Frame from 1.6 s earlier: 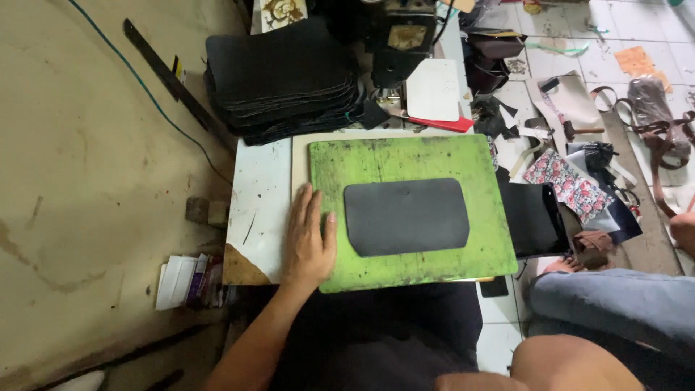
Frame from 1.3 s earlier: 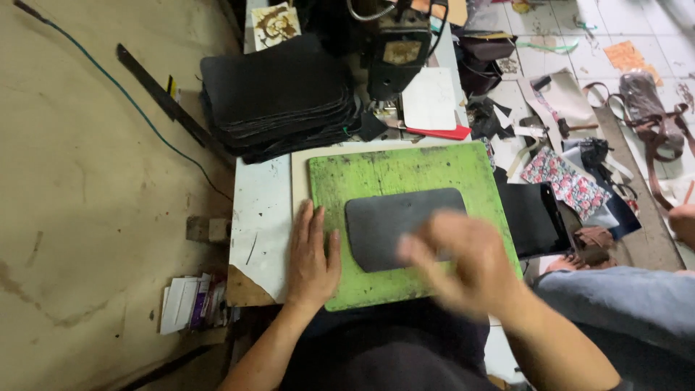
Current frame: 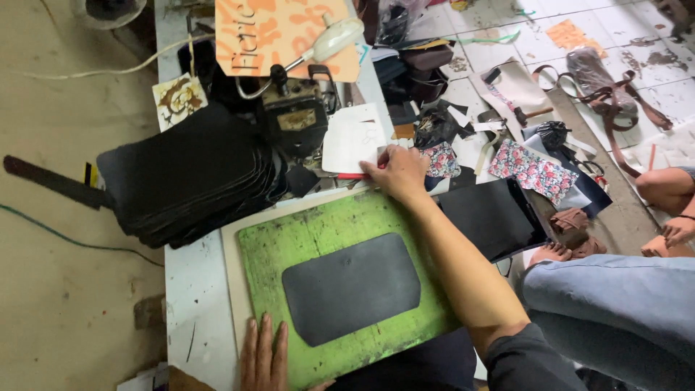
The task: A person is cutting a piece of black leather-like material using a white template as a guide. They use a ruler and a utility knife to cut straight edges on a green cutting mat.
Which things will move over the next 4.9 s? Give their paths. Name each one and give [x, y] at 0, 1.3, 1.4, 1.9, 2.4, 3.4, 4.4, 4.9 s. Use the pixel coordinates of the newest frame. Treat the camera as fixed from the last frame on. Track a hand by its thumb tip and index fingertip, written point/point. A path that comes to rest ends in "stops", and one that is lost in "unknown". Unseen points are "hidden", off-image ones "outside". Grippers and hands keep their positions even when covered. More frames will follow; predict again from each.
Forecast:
white card template: [354, 146] [347, 288] [346, 287] [346, 285] [349, 283] stops
left hand: [334, 383]/[284, 323] [337, 325]/[320, 276] stops
right hand: [360, 163]/[380, 167] [371, 262]/[370, 246] [377, 277]/[376, 252] [384, 297]/[377, 267] stops

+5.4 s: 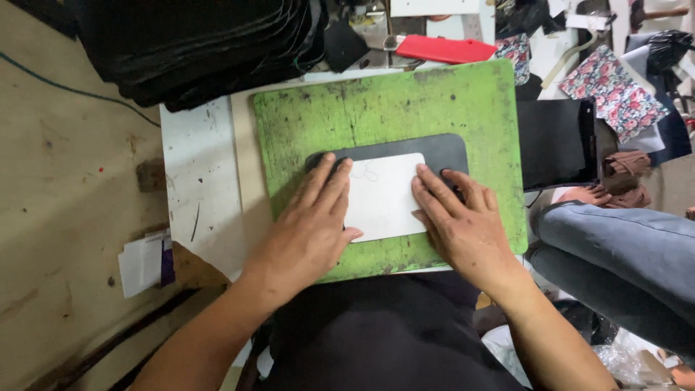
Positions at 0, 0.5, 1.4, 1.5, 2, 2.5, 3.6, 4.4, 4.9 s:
red utility knife: [438, 49] [438, 49] [465, 14] outside [544, 18] [607, 90] [447, 307] stops
steel ruler: hidden hidden hidden hidden outside [514, 16] [412, 198] stops
left hand: [364, 233]/[349, 179] [406, 224]/[405, 184] [402, 225]/[408, 181] [403, 225]/[407, 180] [399, 225]/[404, 180] [399, 222]/[401, 180] [404, 225]/[406, 161] stops
right hand: [418, 212]/[415, 184] [434, 171]/[431, 160] [453, 34]/[462, 32] [475, 20]/[498, 12] [496, 47]/[505, 45] [554, 101]/[553, 99] [418, 315]/[446, 265] [420, 309]/[435, 268] [418, 309]/[436, 266]

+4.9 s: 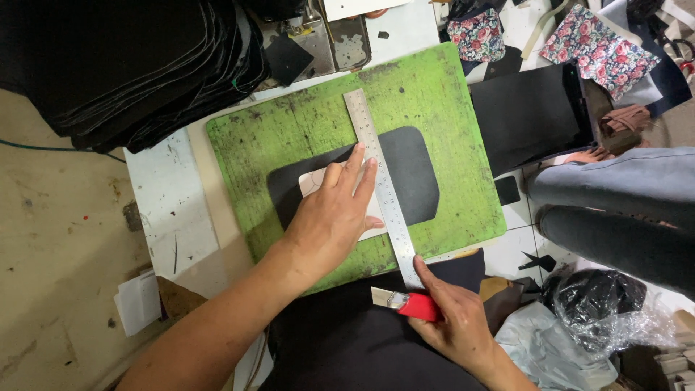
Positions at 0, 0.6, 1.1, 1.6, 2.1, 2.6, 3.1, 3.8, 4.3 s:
red utility knife: [415, 305] [411, 305] [412, 305] [409, 303] [410, 303] [408, 304] [408, 302] [409, 296] [433, 201]
steel ruler: [384, 195] [384, 196] [384, 196] [384, 195] [384, 196] [383, 195] [382, 196] [379, 197] [387, 215]
right hand: [410, 306]/[419, 261] [404, 310]/[417, 262] [405, 305]/[418, 261] [404, 309]/[418, 260] [404, 307]/[418, 260] [403, 308]/[416, 261] [404, 308]/[417, 260] [406, 306]/[416, 258] [436, 245]/[439, 193]

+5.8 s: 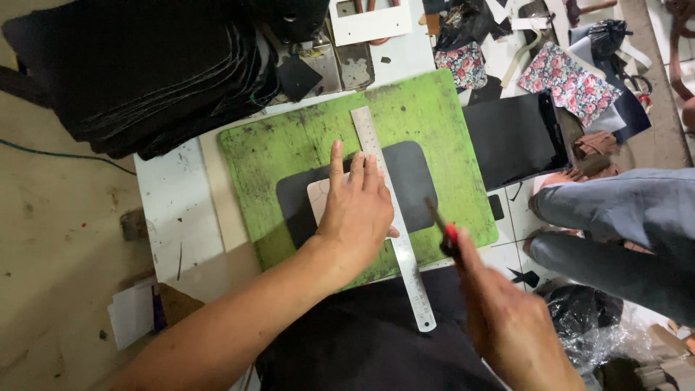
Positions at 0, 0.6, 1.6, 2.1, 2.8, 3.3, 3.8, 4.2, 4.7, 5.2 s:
red utility knife: [450, 236] [404, 196] [399, 175] [474, 246] [489, 161] [520, 156] [522, 195] [524, 231] [437, 278] [507, 254]
steel ruler: [393, 219] [392, 210] [393, 213] [398, 214] [397, 220] [397, 208] [397, 208] [397, 208] [400, 207] [481, 165]
small black leather offcut: hidden hidden hidden [417, 183] [435, 171] hidden hidden hidden hidden hidden
left hand: [397, 234]/[378, 173] [381, 211]/[381, 171] [386, 207]/[380, 170] [402, 228]/[384, 165] [401, 229]/[381, 173] [401, 223]/[383, 169] [394, 219]/[379, 164] [403, 228]/[382, 165] stops
right hand: [473, 298]/[457, 234] [419, 249]/[411, 189] [407, 217]/[403, 163] [465, 282]/[464, 241] [457, 184]/[468, 174] [490, 170]/[506, 163] [468, 212]/[477, 209] [496, 230]/[501, 233] [412, 289]/[438, 272] [468, 260]/[488, 244]

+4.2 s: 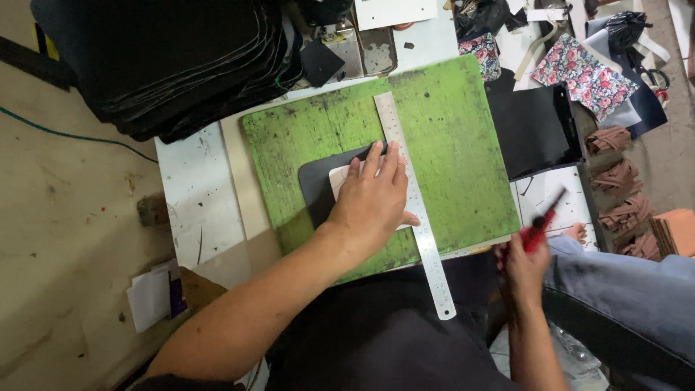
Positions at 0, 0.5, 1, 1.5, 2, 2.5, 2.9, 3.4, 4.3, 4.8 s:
red utility knife: [536, 230] [451, 276] [522, 253] [515, 247] [524, 257] [535, 269] [543, 258] [571, 184] [518, 94] [493, 281]
steel ruler: [415, 207] [415, 205] [498, 165] [491, 168] [503, 177] [529, 187] [542, 181] [577, 105] [488, 36] [457, 208]
green cutting mat: [380, 173] [380, 173] [380, 173] [380, 173] [380, 173] [386, 180] [395, 181] [404, 185] [375, 200] [363, 191]
left hand: [417, 226]/[398, 164] [417, 231]/[401, 163] [415, 230]/[394, 171] [412, 220]/[396, 168] [348, 152]/[339, 116] [313, 134]/[307, 104] [309, 137]/[302, 107] [316, 208]/[298, 174] [336, 280]/[309, 242] [416, 226]/[409, 185]
right hand: [508, 229]/[512, 233] [426, 287]/[452, 271] [482, 259]/[502, 243] [475, 258]/[494, 235] [477, 267]/[497, 252] [486, 270]/[491, 257] [496, 257]/[502, 246] [520, 178]/[543, 168] [468, 121]/[480, 111] [462, 295]/[477, 267]

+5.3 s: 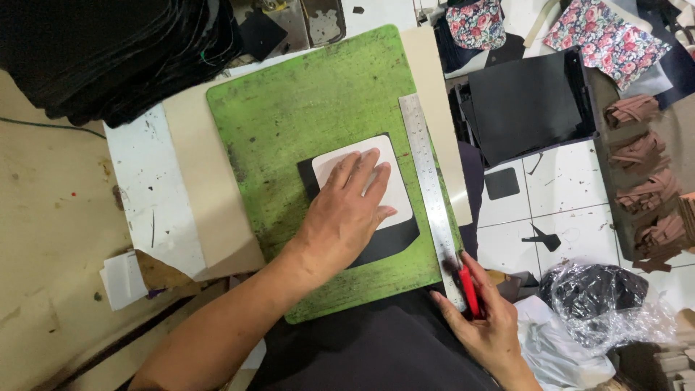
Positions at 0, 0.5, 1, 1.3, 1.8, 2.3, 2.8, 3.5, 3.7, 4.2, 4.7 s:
red utility knife: [467, 285] [445, 296] [429, 302] [427, 302] [422, 305] stops
steel ruler: [433, 203] [412, 187] [393, 196] stops
right hand: [437, 300]/[466, 256] [428, 299]/[447, 265] [416, 307]/[433, 275] [416, 312]/[431, 273] [415, 311]/[428, 271] [416, 308]/[428, 271] stops

